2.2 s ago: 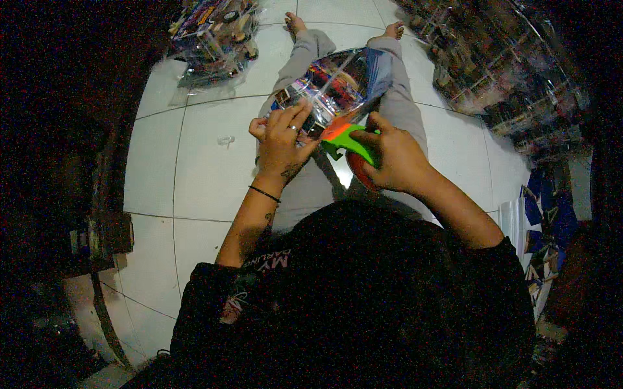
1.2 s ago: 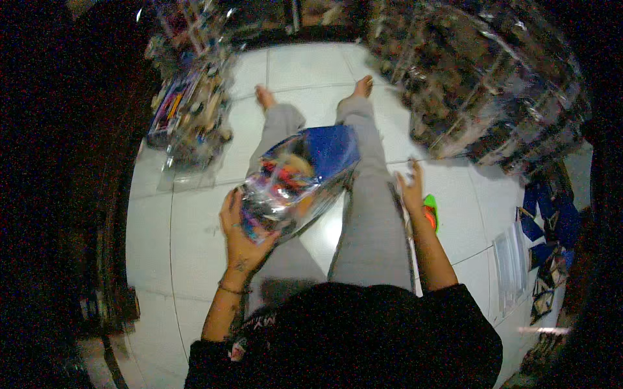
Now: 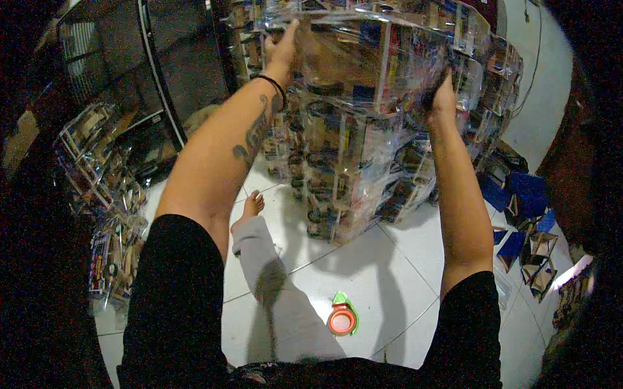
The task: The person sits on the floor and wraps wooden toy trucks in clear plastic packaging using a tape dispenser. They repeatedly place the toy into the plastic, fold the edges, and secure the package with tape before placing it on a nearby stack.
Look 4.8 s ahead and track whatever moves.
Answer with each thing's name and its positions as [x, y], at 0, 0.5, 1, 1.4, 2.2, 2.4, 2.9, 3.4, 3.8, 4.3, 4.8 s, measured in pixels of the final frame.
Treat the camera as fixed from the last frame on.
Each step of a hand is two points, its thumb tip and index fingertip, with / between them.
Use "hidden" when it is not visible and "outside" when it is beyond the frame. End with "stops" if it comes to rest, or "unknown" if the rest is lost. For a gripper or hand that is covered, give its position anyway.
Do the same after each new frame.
wrapped toy truck with cartoon characters: [365, 66] [347, 84] hidden hidden hidden hidden hidden hidden hidden hidden hidden
Booyah toy truck in clear plastic bag: [115, 261] [115, 261] [115, 261] [115, 261] [191, 290] [233, 278] [356, 261] [413, 285] [340, 329] [294, 322] [289, 322]
left hand: [296, 25]/[276, 38] [296, 66]/[258, 62] [174, 340]/[157, 326] [163, 351]/[149, 344] [191, 361]/[166, 326] [231, 353]/[230, 351] [299, 371]/[279, 367] [407, 329]/[358, 325] [229, 387]/[235, 367] [206, 384]/[208, 364] [202, 382]/[207, 363]
right hand: [444, 71]/[425, 71] [422, 96]/[421, 99] [180, 325]/[156, 315] [136, 291]/[133, 289] [98, 171]/[108, 164] [164, 146]/[159, 142] [431, 107]/[402, 103] outside [435, 238]/[414, 225] [378, 248]/[359, 270] [386, 243]/[366, 268]

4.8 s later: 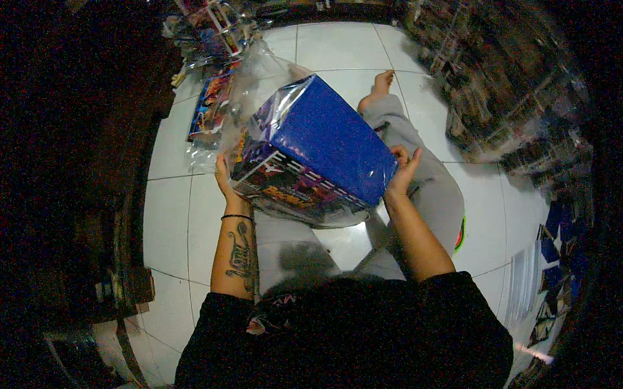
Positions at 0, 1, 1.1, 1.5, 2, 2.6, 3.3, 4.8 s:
Booyah toy truck in clear plastic bag: [311, 154] [384, 148] [374, 153] [321, 178] [312, 174] [326, 180] [347, 109] [298, 140]
left hand: [217, 154]/[232, 144] [294, 212]/[255, 109] [257, 220]/[243, 172] [162, 155]/[163, 154] [164, 154]/[166, 149] [154, 159]/[168, 172] [178, 149]/[184, 140] [204, 137]/[220, 131]
right hand: [420, 149]/[393, 153] [506, 66]/[485, 57] [521, 82]/[499, 77] [507, 151]/[492, 140] [408, 210]/[400, 106] [426, 204]/[420, 113] unknown

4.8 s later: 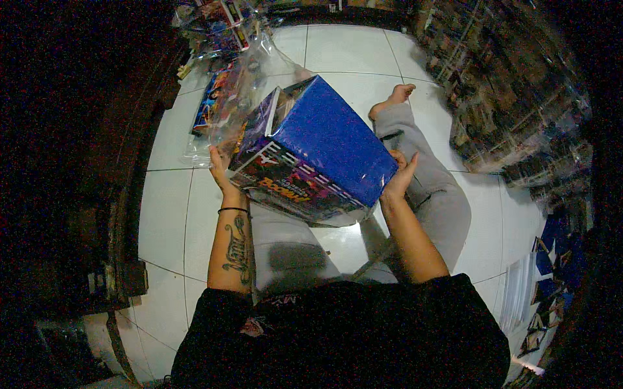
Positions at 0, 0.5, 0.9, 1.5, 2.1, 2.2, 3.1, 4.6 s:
Booyah toy truck in clear plastic bag: [310, 154] [312, 152] [382, 159] [379, 175] [316, 224] [318, 217] [329, 228] [390, 170]
left hand: [209, 146]/[227, 141] [211, 144]/[227, 136] [374, 119]/[377, 86] [241, 191]/[240, 169] [155, 180]/[166, 176] [155, 181]/[166, 178] [148, 152]/[163, 155] [299, 119]/[256, 67]
right hand: [415, 153]/[389, 157] [404, 154]/[398, 170] [393, 193]/[419, 120] [536, 138]/[534, 116] [489, 202]/[465, 169] [446, 195]/[438, 154] [440, 229]/[444, 132] unknown

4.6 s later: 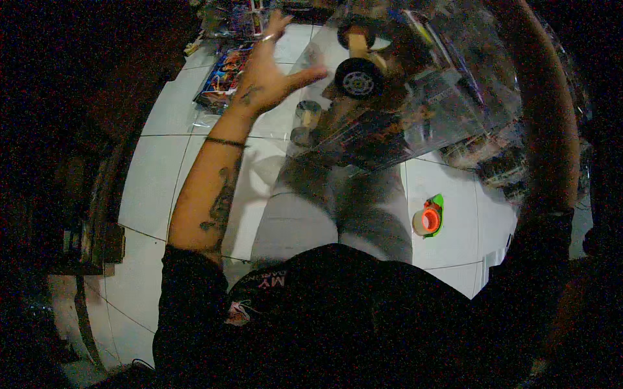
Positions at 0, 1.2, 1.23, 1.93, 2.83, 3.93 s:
Booyah toy truck in clear plastic bag: [385, 97] [323, 129] [324, 128] [325, 114] [389, 97] [384, 88]
left hand: [312, 63]/[284, 22] [219, 111]/[230, 110] [222, 112]/[234, 110] [227, 90]/[240, 90] [328, 91]/[329, 73] [423, 128]/[392, 66]
right hand: outside [400, 130]/[389, 140] [405, 132]/[391, 139] [413, 131]/[400, 135] [468, 20]/outside [423, 106]/[404, 82]

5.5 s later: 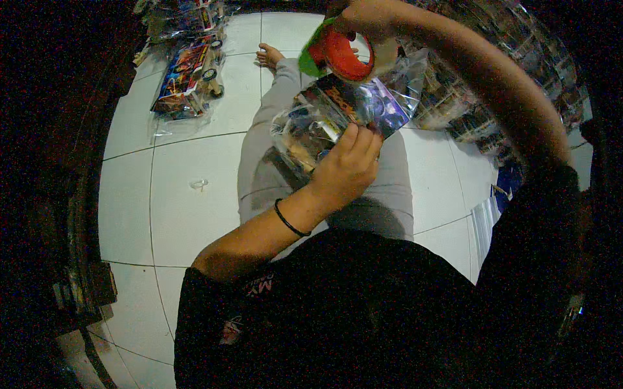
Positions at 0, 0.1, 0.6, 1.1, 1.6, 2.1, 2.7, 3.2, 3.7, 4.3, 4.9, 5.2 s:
green and orange tape dispenser: [343, 52] [344, 45] [425, 139] [407, 177] [415, 174] hidden hidden hidden hidden [413, 159] [408, 66] [323, 72]
Booyah toy truck in clear plastic bag: [343, 122] [343, 120] [339, 125] [358, 117] [342, 110] [315, 110] [293, 104] [312, 131] [308, 136] [309, 136] [312, 133] [313, 132]
left hand: [367, 163]/[362, 151] [368, 165]/[364, 150] [372, 163]/[368, 155] [377, 157]/[404, 131] [311, 190]/[342, 180] [315, 62]/[313, 52] [196, 41]/[178, 61] [197, 133]/[193, 155] [323, 132]/[309, 127] [311, 119]/[306, 120] [318, 120]/[310, 122] [322, 121]/[317, 122]
right hand: [344, 37]/[341, 30] [345, 35]/[327, 34] [443, 153]/[437, 118] [408, 197]/[406, 167] [419, 174]/[426, 170] [321, 162]/[355, 106] [387, 95]/[385, 84] [339, 107]/[334, 76] [337, 117]/[334, 108] [416, 131]/[434, 111] [421, 85]/[430, 60] [323, 61]/[321, 55]

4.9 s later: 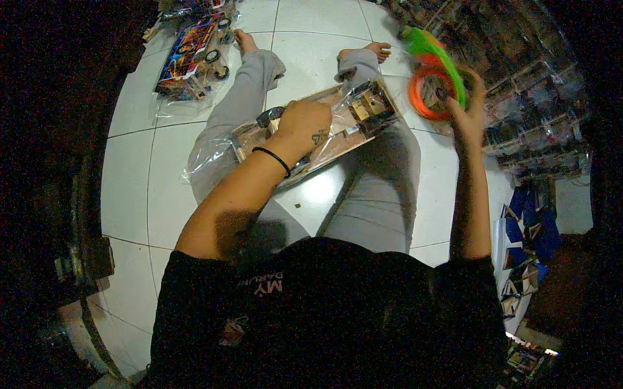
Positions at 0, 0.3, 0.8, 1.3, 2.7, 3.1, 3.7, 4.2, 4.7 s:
green and orange tape dispenser: [434, 78] [332, 71] [335, 72] [339, 72] [406, 171] [419, 160] stops
Booyah toy truck in clear plastic bag: [316, 131] [318, 131] [321, 135] [324, 131] [313, 134] [314, 136] [331, 133] [345, 155] [347, 162]
left hand: [323, 122]/[314, 122] [327, 124]/[322, 123] [329, 128]/[327, 127] [331, 122]/[328, 120] [322, 111]/[311, 113] [341, 96]/[323, 98] [290, 67]/[335, 92] [295, 113]/[323, 120] [332, 259]/[346, 203]
right hand: [446, 100]/[462, 73] [335, 56]/[335, 48] [334, 57]/[334, 53] [340, 58]/[333, 53] [417, 188]/[422, 163] [430, 167]/[451, 163] [370, 86]/[355, 90] [395, 92]/[380, 88] [359, 90]/[364, 29]

